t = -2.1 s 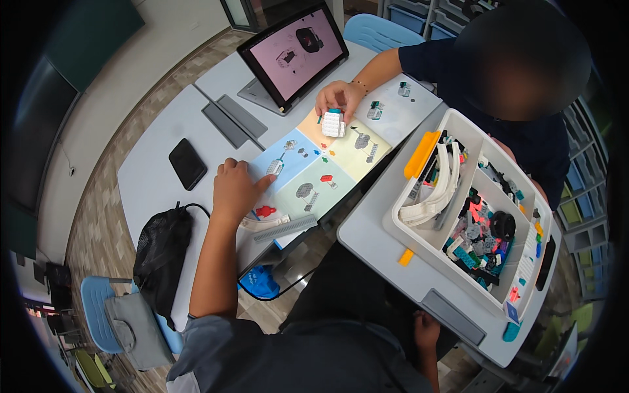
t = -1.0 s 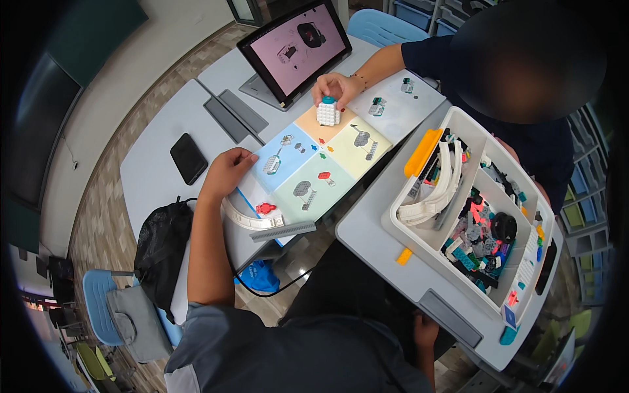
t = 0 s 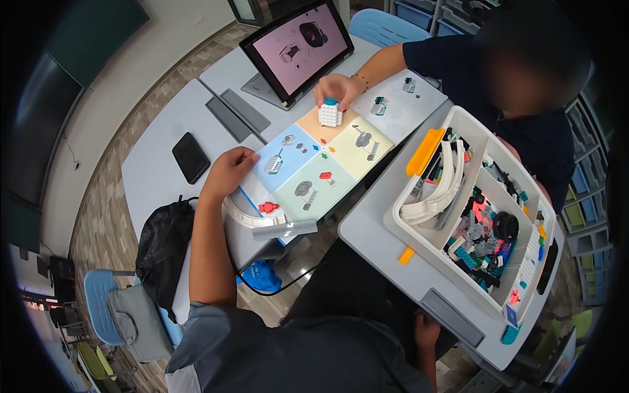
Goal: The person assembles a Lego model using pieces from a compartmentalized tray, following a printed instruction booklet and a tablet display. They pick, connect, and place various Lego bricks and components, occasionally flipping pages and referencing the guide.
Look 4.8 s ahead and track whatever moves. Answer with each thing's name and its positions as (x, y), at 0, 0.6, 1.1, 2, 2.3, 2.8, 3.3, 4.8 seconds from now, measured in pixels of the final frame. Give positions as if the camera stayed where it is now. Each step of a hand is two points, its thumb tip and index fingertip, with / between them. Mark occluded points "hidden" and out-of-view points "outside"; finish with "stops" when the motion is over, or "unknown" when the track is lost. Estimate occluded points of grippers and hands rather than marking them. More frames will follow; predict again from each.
bunch of white curved tracks: (441, 192) (441, 192) (441, 192) (441, 192) (441, 192) (441, 192) (441, 192) (429, 122)
white curved track with white packet: (452, 194) (452, 194) (452, 194) (452, 194) (452, 194) (452, 194) (452, 194) (460, 163)
left hand: (257, 157)/(254, 161) (257, 156)/(255, 162) (258, 157)/(256, 161) (372, 186)/(377, 170) (483, 206)/(490, 194) (465, 238)/(491, 218) (419, 218)/(429, 191) (420, 137)/(402, 138)
right hand: (422, 313)/(422, 312) (423, 312)/(423, 312) (422, 313)/(422, 312) (407, 320)/(415, 309) (410, 318)/(416, 307) (417, 318)/(423, 308) (468, 376)/(465, 355) (436, 198)/(432, 186)

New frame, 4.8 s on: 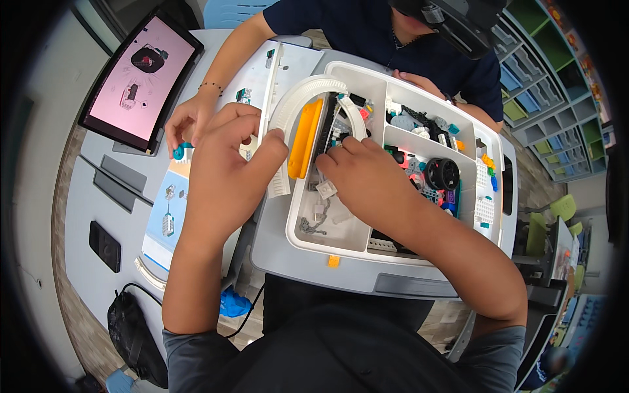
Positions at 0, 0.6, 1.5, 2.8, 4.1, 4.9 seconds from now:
bunch of white curved tracks: (280, 113) (246, 106) (257, 98) (346, 123) (343, 164) (343, 164)
white curved track with white packet: (352, 128) (406, 123) (435, 132) hidden hidden hidden
left hand: (275, 138)/(257, 146) (248, 127)/(247, 124) (260, 128)/(259, 121) (342, 172)/(326, 160) (283, 298)/(283, 300) (284, 299)/(284, 301)
right hand: (338, 181)/(328, 170) (419, 149)/(411, 120) (448, 159)/(452, 114) (387, 243)/(385, 217) (443, 255)/(451, 235) (468, 278)/(473, 274)

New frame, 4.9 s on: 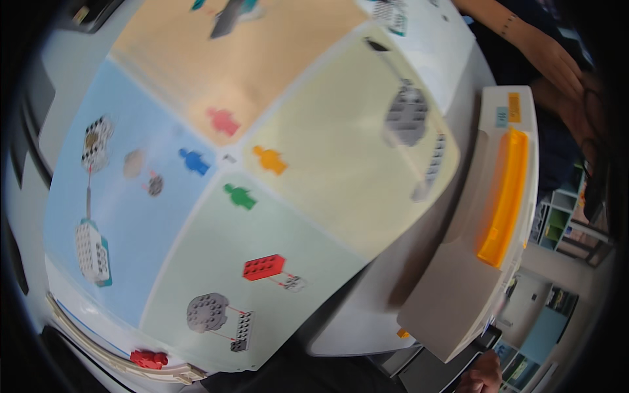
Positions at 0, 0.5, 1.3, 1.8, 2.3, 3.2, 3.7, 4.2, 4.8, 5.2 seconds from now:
long gray toothed rack: hidden hidden (192, 392) (78, 286) (72, 283) (75, 233) (60, 265) (64, 277) stops
long black beam: (448, 315) (448, 315) (448, 315) (441, 311) (487, 315) (468, 310) (467, 332) (461, 321) (455, 330) (449, 329)
flat teal plate: (444, 315) (444, 315) (463, 268) (467, 289) stops
left hand: (234, 298)/(231, 298) (208, 249)/(205, 249) outside (95, 330)/(77, 309) (87, 321)/(69, 298) (85, 281)/(70, 260) unknown
right hand: (482, 380)/(477, 367) (456, 318)/(481, 285) (461, 268)/(470, 254) (440, 316)/(448, 308) (489, 316)/(495, 311) (479, 319)/(477, 311) (462, 335)/(474, 327) (443, 325)/(458, 319) (458, 333)/(467, 329) (453, 334)/(463, 332)

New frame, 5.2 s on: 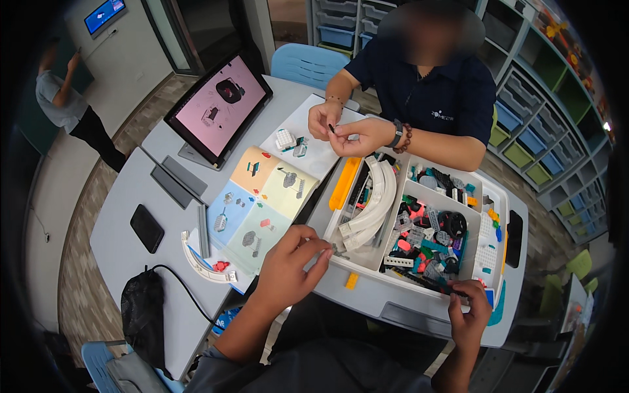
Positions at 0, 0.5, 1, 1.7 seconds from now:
long black beam: (439, 287) (430, 283) (417, 277) (468, 280)
left hand: (328, 255)/(327, 248) (331, 272)/(333, 266) (337, 278)/(339, 272) (358, 280)/(365, 269)
right hand: (453, 296)/(458, 288) (439, 294)/(443, 286) (424, 285)/(426, 278) (476, 287)/(482, 276)

